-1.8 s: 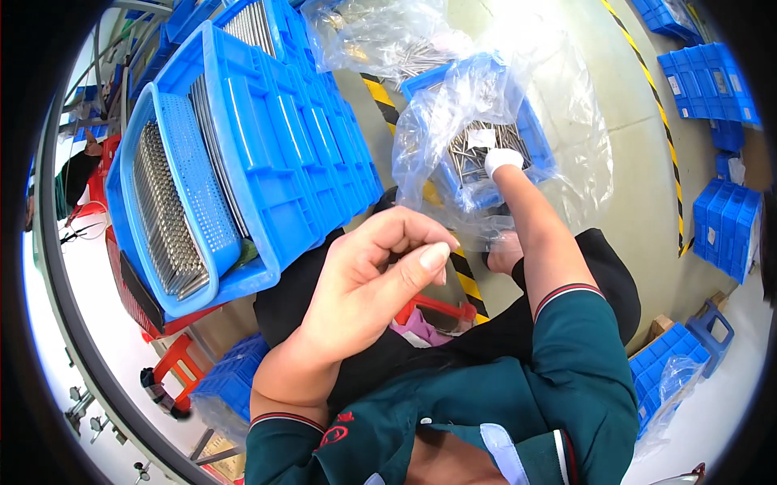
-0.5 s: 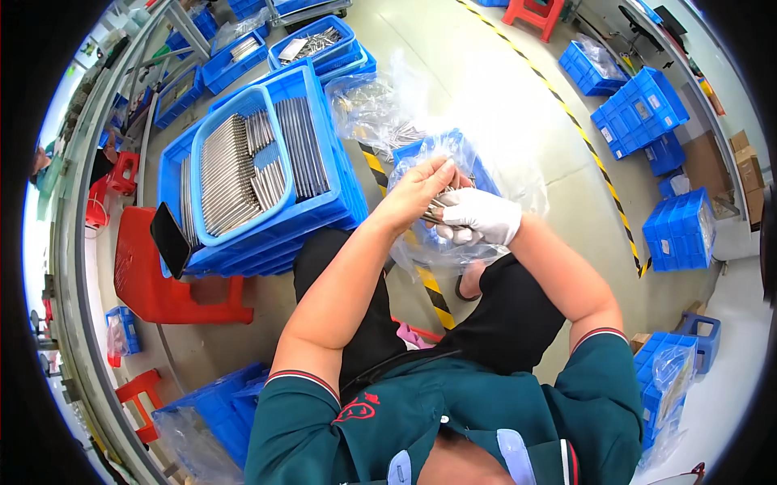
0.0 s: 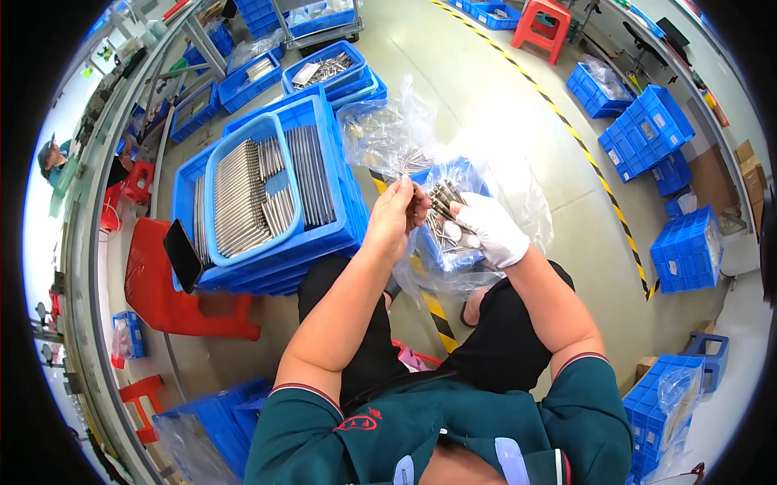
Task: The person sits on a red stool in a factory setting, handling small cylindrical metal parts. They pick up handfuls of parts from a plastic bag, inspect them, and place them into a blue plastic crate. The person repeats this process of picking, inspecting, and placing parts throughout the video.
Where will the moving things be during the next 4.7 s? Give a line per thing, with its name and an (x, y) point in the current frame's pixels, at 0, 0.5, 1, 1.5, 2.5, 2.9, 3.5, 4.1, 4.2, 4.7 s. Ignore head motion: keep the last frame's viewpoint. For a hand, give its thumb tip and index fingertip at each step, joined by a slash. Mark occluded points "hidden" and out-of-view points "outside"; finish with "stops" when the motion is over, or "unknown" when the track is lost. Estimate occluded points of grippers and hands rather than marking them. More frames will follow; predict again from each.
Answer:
bunch of metal rods: (447, 201) (450, 193) (456, 190) (448, 193) (453, 190) (451, 188) (453, 190) (457, 187) (460, 183) (444, 192)
left hand: (405, 178)/(419, 194) (407, 177)/(421, 192) (408, 180)/(421, 198) (417, 188)/(424, 207) (421, 195)/(426, 209) (422, 194)/(426, 208) (429, 207)/(423, 214) (422, 198)/(415, 214) (421, 197)/(415, 213) (430, 204)/(424, 213)
right hand: (453, 208)/(448, 216) (453, 195)/(454, 208) (452, 195)/(458, 204) (451, 196)/(455, 195) (452, 194)/(456, 193) (453, 192)/(456, 191) (454, 196)/(458, 197) (455, 190)/(466, 193) (457, 189)/(468, 190) (447, 198)/(458, 199)

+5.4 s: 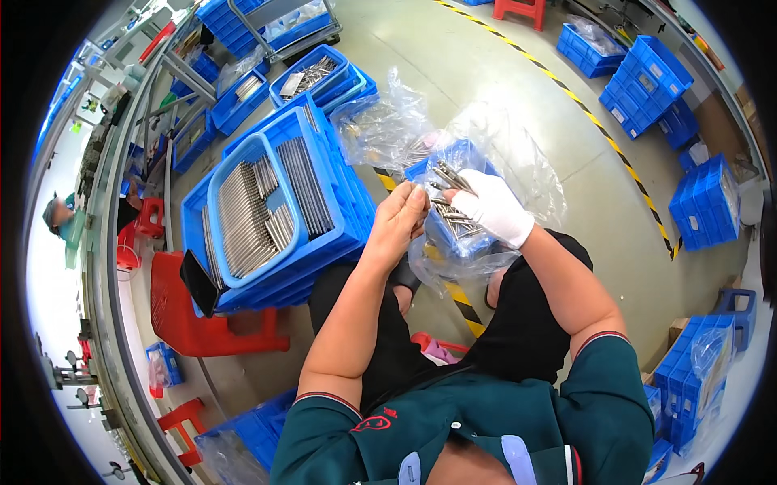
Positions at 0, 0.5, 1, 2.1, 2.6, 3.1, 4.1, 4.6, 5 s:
bunch of metal rods: (449, 186) (451, 191) (447, 189) (446, 191) (439, 201) (437, 202) (441, 210) stops
left hand: (421, 188)/(425, 207) (434, 201)/(436, 206) (422, 191)/(433, 206) (426, 200)/(429, 203) (417, 191)/(422, 200) (412, 193)/(423, 196) (408, 187)/(413, 194) (413, 193)/(419, 202) (415, 196)/(422, 200)
right hand: (449, 195)/(452, 191) (449, 199)/(456, 198) (448, 196)/(454, 195) (446, 197)/(452, 198) (442, 204)/(450, 207) (440, 205)/(450, 204) (443, 210)/(447, 223) (439, 212)/(440, 225) (436, 210)/(439, 225)

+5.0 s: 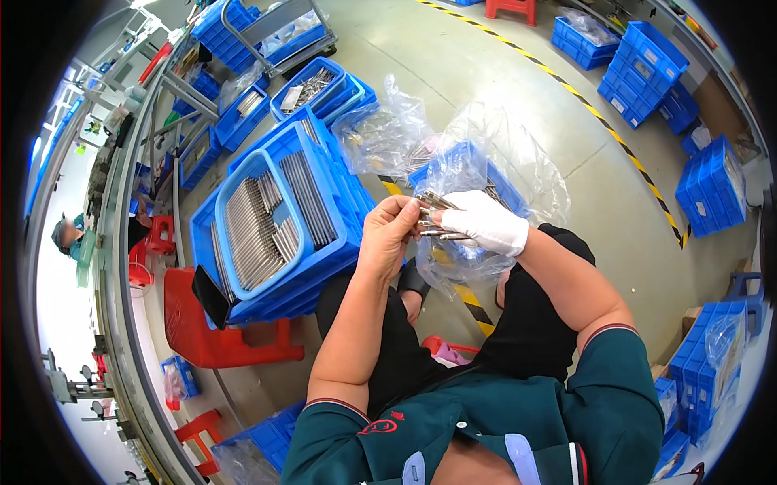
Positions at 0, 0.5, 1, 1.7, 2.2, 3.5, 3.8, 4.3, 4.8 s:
bunch of metal rods: (435, 215) (434, 224) (435, 226) (431, 235) (431, 231) (424, 227) (442, 238) (460, 181) (445, 184)
left hand: (414, 203)/(421, 206) (403, 197)/(408, 200) (419, 210)/(419, 212) (418, 210)/(420, 212) (414, 203)/(422, 210) (415, 180)/(429, 191) (454, 203)/(459, 218) (436, 181)/(454, 170) (424, 171)/(430, 180)
right hand: (435, 215)/(439, 230) (434, 224)/(445, 237) (431, 225)/(444, 232) (428, 233)/(443, 240) (429, 231)/(447, 234) (428, 230)/(435, 246) (424, 254)/(439, 257) (446, 159)/(447, 163) (454, 157)/(444, 165)

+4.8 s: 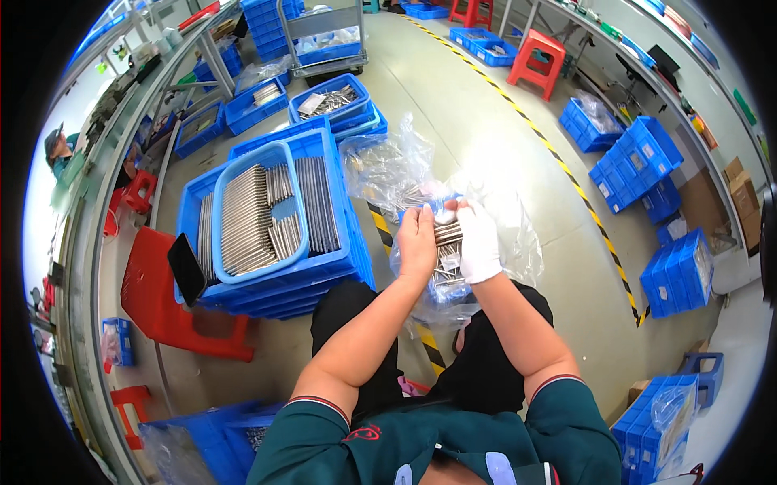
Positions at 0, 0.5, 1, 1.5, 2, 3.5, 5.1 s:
bunch of metal rods: (447, 227) (432, 270) (434, 236) (441, 229) (442, 226) (447, 227) (466, 216)
left hand: (430, 210)/(432, 220) (438, 225)/(429, 225) (404, 203)/(407, 215) (413, 215)/(421, 225) (410, 219)/(419, 229) (419, 233)/(419, 239) (410, 222)/(409, 231)
right hand: (463, 205)/(451, 210) (431, 261)/(423, 275) (439, 241)/(434, 257) (448, 232)/(448, 246) (446, 235)/(451, 236) (449, 231)/(454, 229) (462, 224)/(469, 227)

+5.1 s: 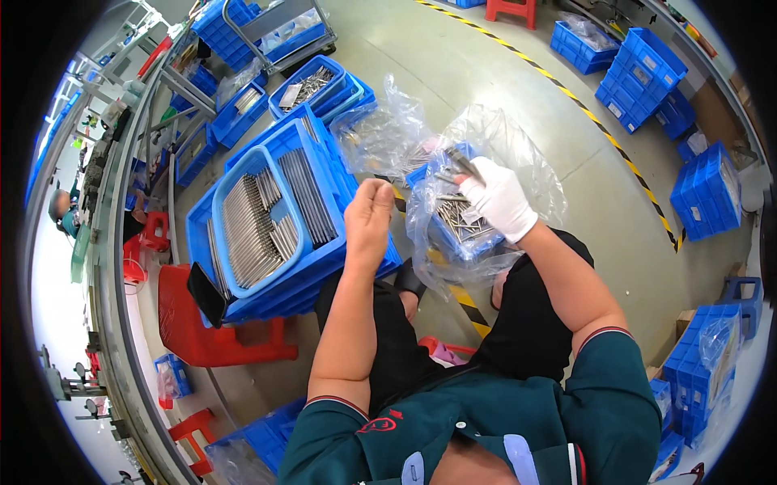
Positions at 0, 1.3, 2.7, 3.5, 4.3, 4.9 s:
bunch of metal rods: (459, 169) (438, 200) (436, 208) (431, 209) (432, 218) (434, 219)
left hand: (398, 191)/(402, 200) (407, 193)/(418, 206) (416, 201)/(419, 206) (413, 200)/(423, 209) (401, 193)/(411, 206) (408, 200)/(416, 205)
right hand: (456, 178)/(467, 180) (443, 206)/(451, 204) (440, 213)/(446, 213) (436, 213)/(448, 210) (435, 217)/(442, 230) (437, 218)/(442, 232)

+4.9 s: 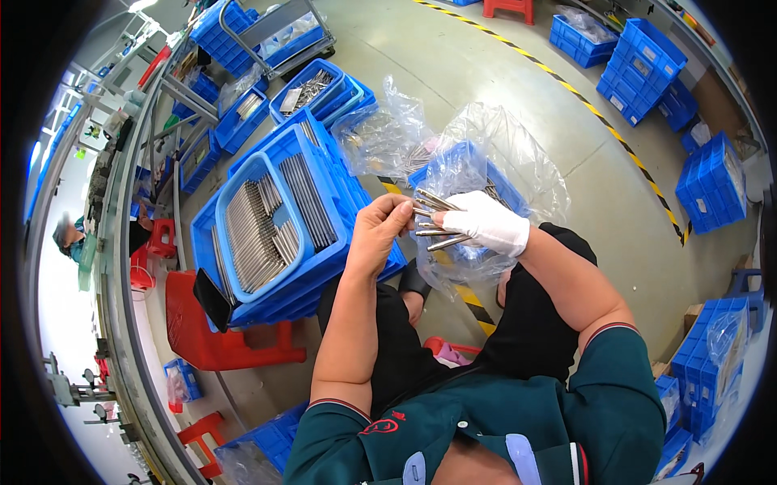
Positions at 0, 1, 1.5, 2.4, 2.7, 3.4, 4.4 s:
bunch of metal rods: (435, 219) (431, 227) (431, 226) (431, 219) (417, 228) (348, 204) (248, 228)
left hand: (408, 202)/(416, 206) (414, 206)/(413, 208) (395, 196)/(399, 202) (380, 189)/(395, 197) (379, 190)/(398, 195) (422, 195)/(434, 209) (451, 209)/(452, 194)
right hand: (437, 219)/(444, 233) (428, 224)/(443, 232) (429, 224)/(443, 232) (430, 220)/(441, 228) (419, 245)/(430, 232) (342, 234)/(345, 218) (249, 235)/(244, 226)

